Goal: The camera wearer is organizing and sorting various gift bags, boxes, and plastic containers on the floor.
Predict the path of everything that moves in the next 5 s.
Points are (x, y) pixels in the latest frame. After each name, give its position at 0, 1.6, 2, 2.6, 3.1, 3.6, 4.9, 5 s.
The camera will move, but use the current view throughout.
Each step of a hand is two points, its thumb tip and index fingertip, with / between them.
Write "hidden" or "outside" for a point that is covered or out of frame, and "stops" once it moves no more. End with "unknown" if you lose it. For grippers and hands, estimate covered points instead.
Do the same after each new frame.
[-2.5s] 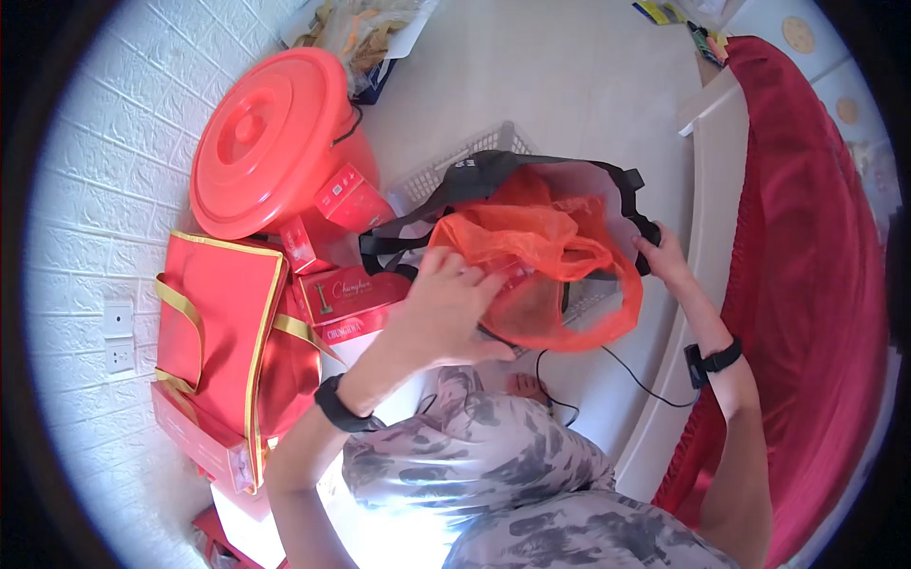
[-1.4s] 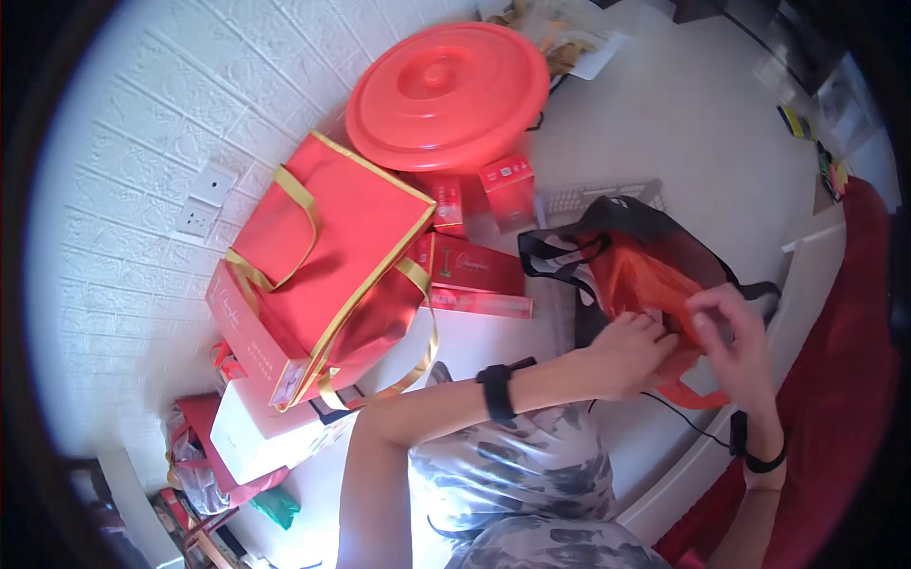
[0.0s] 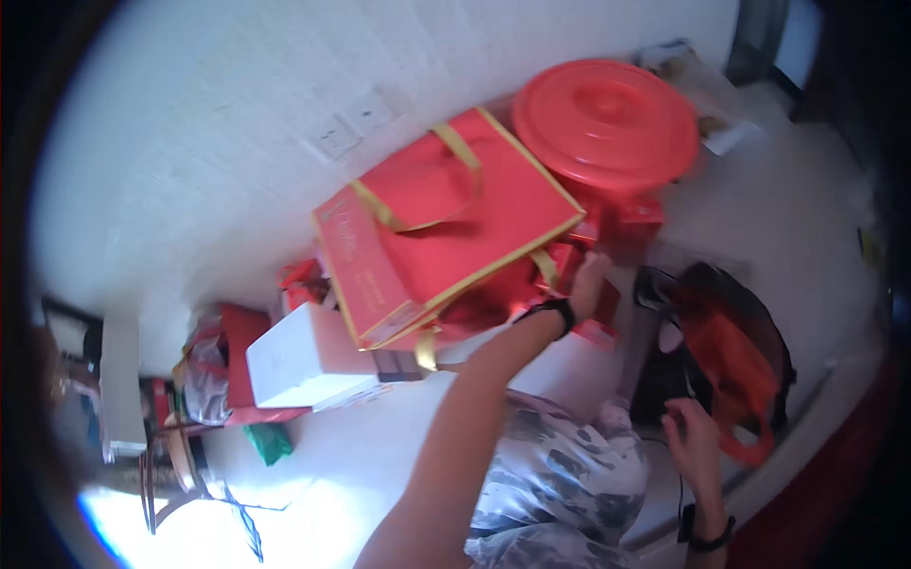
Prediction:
orange plastic bag: (729, 370) (720, 311) (714, 308) (726, 311) (730, 314) (690, 343) (720, 330) (721, 337)
long red cigarette carton: (588, 284) (830, 332) (741, 305) (704, 355) hidden hidden hidden hidden
long red cigarette carton: (595, 334) (595, 334) (595, 334) (595, 334) (595, 334) (595, 334) (674, 318) (733, 294)
left hand: (591, 273)/(596, 263) (731, 276)/(719, 270) (729, 247)/(726, 252) (718, 233)/(720, 235) (723, 230)/(727, 233) (654, 272)/(657, 267) (610, 345)/(642, 296) (656, 338)/(692, 274)
right hand: (669, 421)/(673, 407) (763, 360)/(786, 331) (709, 354)/(750, 322) (684, 376)/(720, 364) (655, 365)/(672, 348) (656, 381)/(666, 357) (743, 286)/(735, 278) (739, 293)/(733, 285)

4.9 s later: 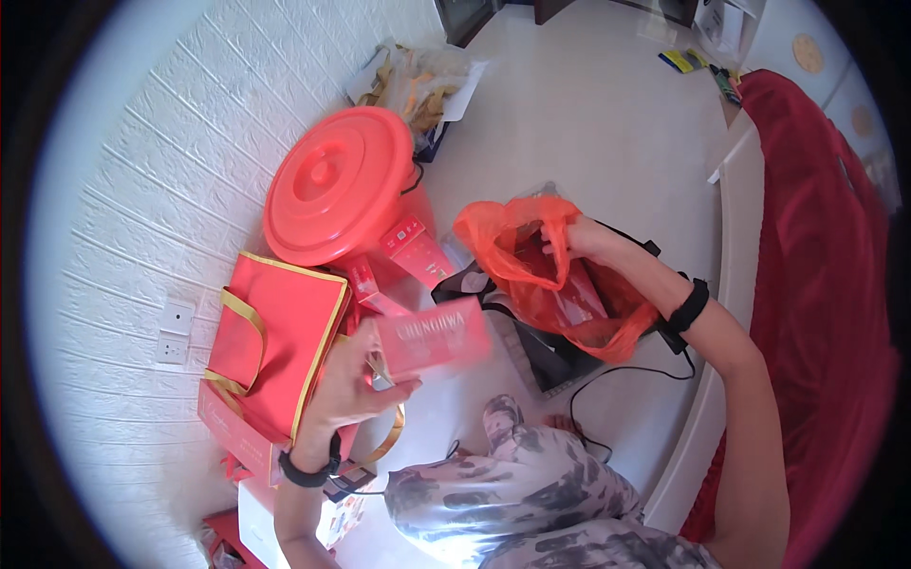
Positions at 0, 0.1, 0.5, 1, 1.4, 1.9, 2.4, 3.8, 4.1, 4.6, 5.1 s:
orange plastic bag: (548, 277) (555, 281) (578, 323) (578, 298) (540, 256) (562, 255) (553, 254) (549, 259) (533, 266) (526, 265) (568, 275)
long red cigarette carton: (431, 339) (422, 304) (577, 212) (598, 231) (605, 250) (563, 277) (583, 276) hidden hidden hidden hidden
long red cigarette carton: (372, 289) (372, 289) (372, 289) (372, 289) (372, 289) (372, 289) (372, 289) (372, 289) (372, 289) (374, 280) (418, 277)
left hand: (414, 386)/(406, 333) (410, 375)/(397, 307) (607, 265)/(598, 188) (599, 251)/(581, 207) (557, 276)/(570, 230) (527, 214)/(553, 191) (529, 215)/(560, 189) (499, 298)/(512, 265) (424, 297)/(372, 289) (397, 289)/(363, 295) (404, 240)/(340, 207)
right hand: (538, 226)/(533, 221) (540, 234)/(536, 228) (600, 206)/(580, 204) (599, 278)/(624, 225) (592, 290)/(629, 239) (582, 329)/(591, 275) (570, 301)/(607, 259) (602, 318)/(597, 306) (564, 315)/(555, 299) (563, 346)/(550, 328) (466, 355)/(490, 222)

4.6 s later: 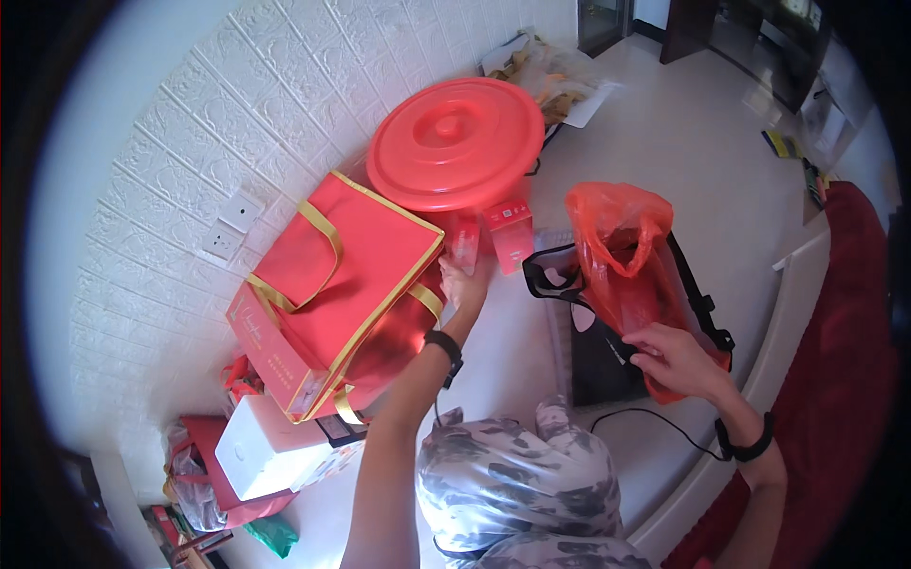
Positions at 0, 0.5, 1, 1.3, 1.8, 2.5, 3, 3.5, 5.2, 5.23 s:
orange plastic bag: (629, 277) (683, 293) (683, 293) (611, 279) (629, 299) (635, 301) (617, 301) (619, 295) (641, 329) (640, 332)
long red cigarette carton: (465, 245) (586, 244) (732, 251) (665, 283) (628, 305) (635, 313) (603, 311) (609, 311) hidden hidden
long red cigarette carton: (511, 235) (511, 235) (511, 235) (511, 235) (511, 235) (511, 235) (511, 235) (511, 235) (670, 281) (671, 285)
left hand: (481, 262)/(446, 255) (604, 208)/(552, 156) (678, 252)/(670, 221) (580, 333)/(587, 318) (582, 255)/(589, 237) (619, 215)/(623, 190) (585, 250)/(597, 243) (518, 241)/(505, 204) (655, 305)/(665, 245) (652, 312)/(667, 254)
right hand: (638, 361)/(631, 340) (576, 336)/(636, 226) (687, 285)/(739, 255) (637, 333)/(681, 288) (619, 360)/(650, 316) (620, 341)/(658, 298) (593, 341)/(624, 314) (617, 333)/(627, 317) (696, 290)/(684, 288) (696, 288)/(687, 283)

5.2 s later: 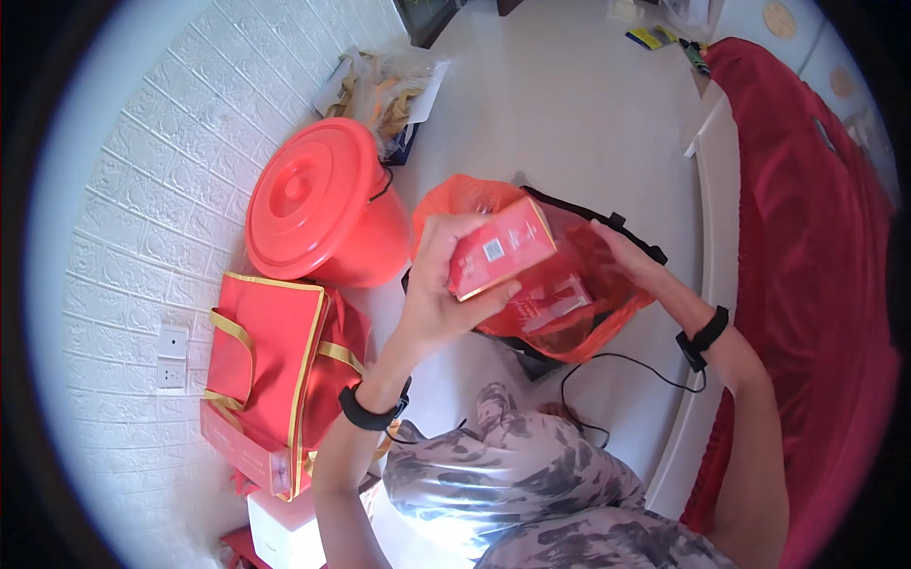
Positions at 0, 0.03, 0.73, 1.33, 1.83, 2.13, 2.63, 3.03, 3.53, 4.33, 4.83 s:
orange plastic bag: (548, 292) (548, 296) (494, 253) (508, 251) (514, 249) (498, 249) (507, 251) (500, 248) (505, 253) (502, 249) (504, 260)
long red cigarette carton: (505, 256) (509, 260) (556, 238) (520, 263) (544, 255) (539, 257) (539, 263) (539, 263) (539, 263) hidden hidden
long red cigarette carton: (243, 448) (243, 448) (243, 448) (243, 448) (243, 448) (243, 448) (243, 448) (243, 443) (272, 419) (526, 268) (528, 270)
left hand: (509, 283)/(486, 221) (511, 291)/(494, 229) (555, 246)/(534, 206) (486, 230)/(503, 193) (460, 212)/(491, 188) (493, 254)/(504, 216) (265, 402)/(214, 400) (259, 446)/(223, 450) (253, 512)/(249, 450) (554, 255)/(497, 253) (567, 303)/(507, 277)
right hand: (591, 228)/(583, 229) (590, 226)/(584, 222) (552, 290)/(583, 221) (554, 308)/(560, 242) (544, 275)/(572, 258) (562, 295)/(572, 270) (583, 327)/(584, 315) (571, 333)/(572, 317) (563, 345)/(569, 335) (563, 370)/(563, 356) (567, 372)/(566, 363)

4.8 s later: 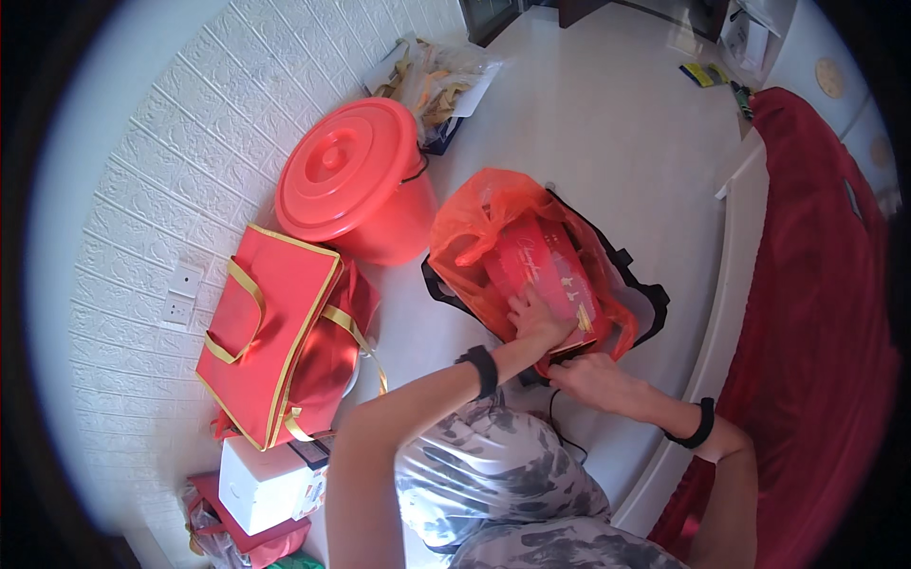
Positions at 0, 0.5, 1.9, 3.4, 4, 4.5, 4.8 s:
orange plastic bag: (524, 263) (534, 264) (538, 271) (527, 262) (517, 273) (541, 275) (548, 267)
black tote bag: (548, 320) (548, 320) (548, 320) (533, 331) (519, 343) (539, 315) (551, 307)
long red cigarette carton: (545, 277) (522, 273) (522, 273) (522, 273) (522, 273) hidden hidden
left hand: (576, 317)/(524, 280) (466, 222)/(477, 185) (461, 211)/(448, 193) (485, 283)/(465, 268) (456, 254)/(464, 225) (526, 256)/(529, 252) (523, 239)/(525, 252)
right hand: (562, 384)/(562, 375) (594, 343)/(606, 333) (652, 230)/(641, 218) (594, 184)/(579, 167) (532, 213)/(499, 192) (597, 242)/(599, 206) (648, 259)/(643, 276)

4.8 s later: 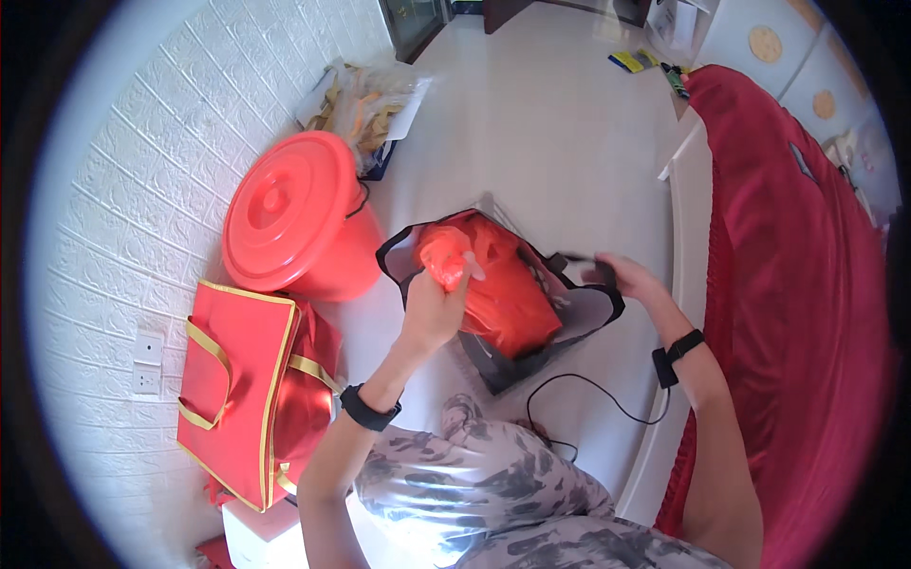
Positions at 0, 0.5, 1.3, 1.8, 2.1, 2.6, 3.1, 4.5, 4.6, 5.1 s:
orange plastic bag: (495, 284) (478, 295) (501, 302) (497, 307) (488, 276) (509, 235) (526, 238) (493, 279) (502, 276) (492, 285)
black tote bag: (505, 320) (501, 317) (505, 322) (492, 336) (498, 315) (483, 299) (484, 299) (496, 303) (501, 308) (498, 293)
grey plastic basket: (484, 367) (484, 367) (484, 367) (484, 367) (484, 367) (484, 367) (440, 310) (453, 338) (453, 338) hidden
left hand: (466, 262)/(470, 273) (422, 212)/(431, 224) (518, 210)/(486, 211) (529, 242)/(475, 212) (408, 268)/(392, 232) (357, 351)/(352, 323) (470, 326)/(459, 319) (431, 290)/(400, 272) (456, 286)/(427, 261) (403, 296)/(409, 294)
right hand: (593, 252)/(590, 270) (510, 141)/(500, 155) (492, 274)/(497, 212) (462, 245)/(465, 215) (505, 206)/(497, 199) (530, 154)/(518, 149) (576, 169)/(564, 156) (512, 245)/(502, 241) (512, 242)/(502, 233) (567, 232)/(576, 217)

